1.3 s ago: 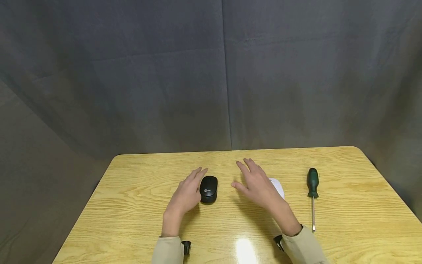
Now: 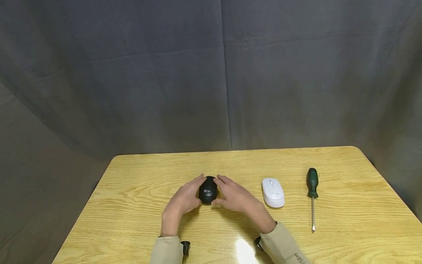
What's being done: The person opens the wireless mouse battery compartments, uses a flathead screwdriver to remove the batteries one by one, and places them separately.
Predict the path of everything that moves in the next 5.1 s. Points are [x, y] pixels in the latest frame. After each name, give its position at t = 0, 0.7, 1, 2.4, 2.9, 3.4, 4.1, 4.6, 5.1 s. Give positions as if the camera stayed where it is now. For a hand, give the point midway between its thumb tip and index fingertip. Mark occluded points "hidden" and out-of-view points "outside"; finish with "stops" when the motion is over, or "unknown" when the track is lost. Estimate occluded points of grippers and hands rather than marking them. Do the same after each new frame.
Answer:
black wireless mouse: [208, 191] [208, 190] [208, 191] [207, 190] [208, 190] [209, 189] [211, 184] [215, 178] [220, 175]
left hand: [203, 185] [205, 187] [205, 188] [204, 188] [206, 187] [207, 187] [210, 177] [213, 168] [215, 165]
right hand: [213, 187] [212, 187] [212, 187] [212, 188] [211, 187] [211, 188] [214, 172] [217, 165] [223, 161]

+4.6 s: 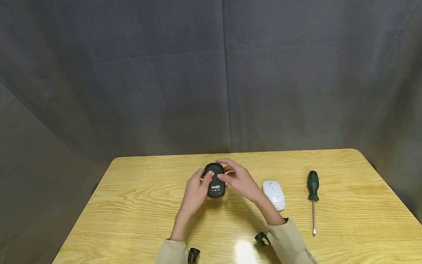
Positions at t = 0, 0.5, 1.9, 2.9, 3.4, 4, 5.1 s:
black wireless mouse: [215, 180] [220, 177] [222, 178] [224, 178] [226, 180] [228, 183] [220, 177]
black battery cover: [218, 167] [223, 164] [225, 164] [226, 165] [229, 162] [240, 155] [236, 175]
left hand: [214, 170] [215, 167] [218, 167] [219, 168] [221, 171] [224, 173] [215, 167]
right hand: [217, 167] [223, 163] [224, 166] [226, 166] [228, 163] [239, 155] [237, 172]

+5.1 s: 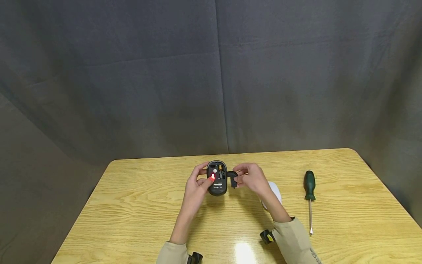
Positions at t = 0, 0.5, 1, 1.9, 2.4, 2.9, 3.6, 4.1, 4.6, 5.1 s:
black wireless mouse: [217, 178] [217, 178] [217, 178] [210, 176] [208, 175] [208, 177] [210, 179] stops
black battery cover: [233, 176] [233, 187] [235, 191] stops
left hand: [213, 169] [212, 169] [212, 168] [206, 167] [204, 167] [204, 168] [206, 169] stops
right hand: [234, 173] [234, 183] [238, 188] [235, 185] [236, 179] [244, 174] [256, 173] [279, 168] [304, 170] [303, 182]

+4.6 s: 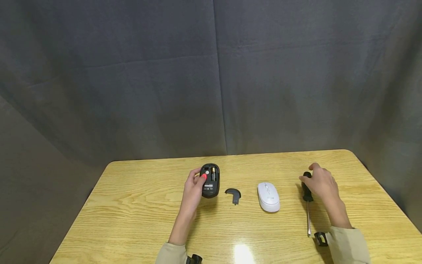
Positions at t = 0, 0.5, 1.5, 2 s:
green-handled flathead screwdriver: [307, 197] [309, 200] [305, 169] [300, 156]
right hand: [302, 171] [301, 183] [307, 152] [307, 142]

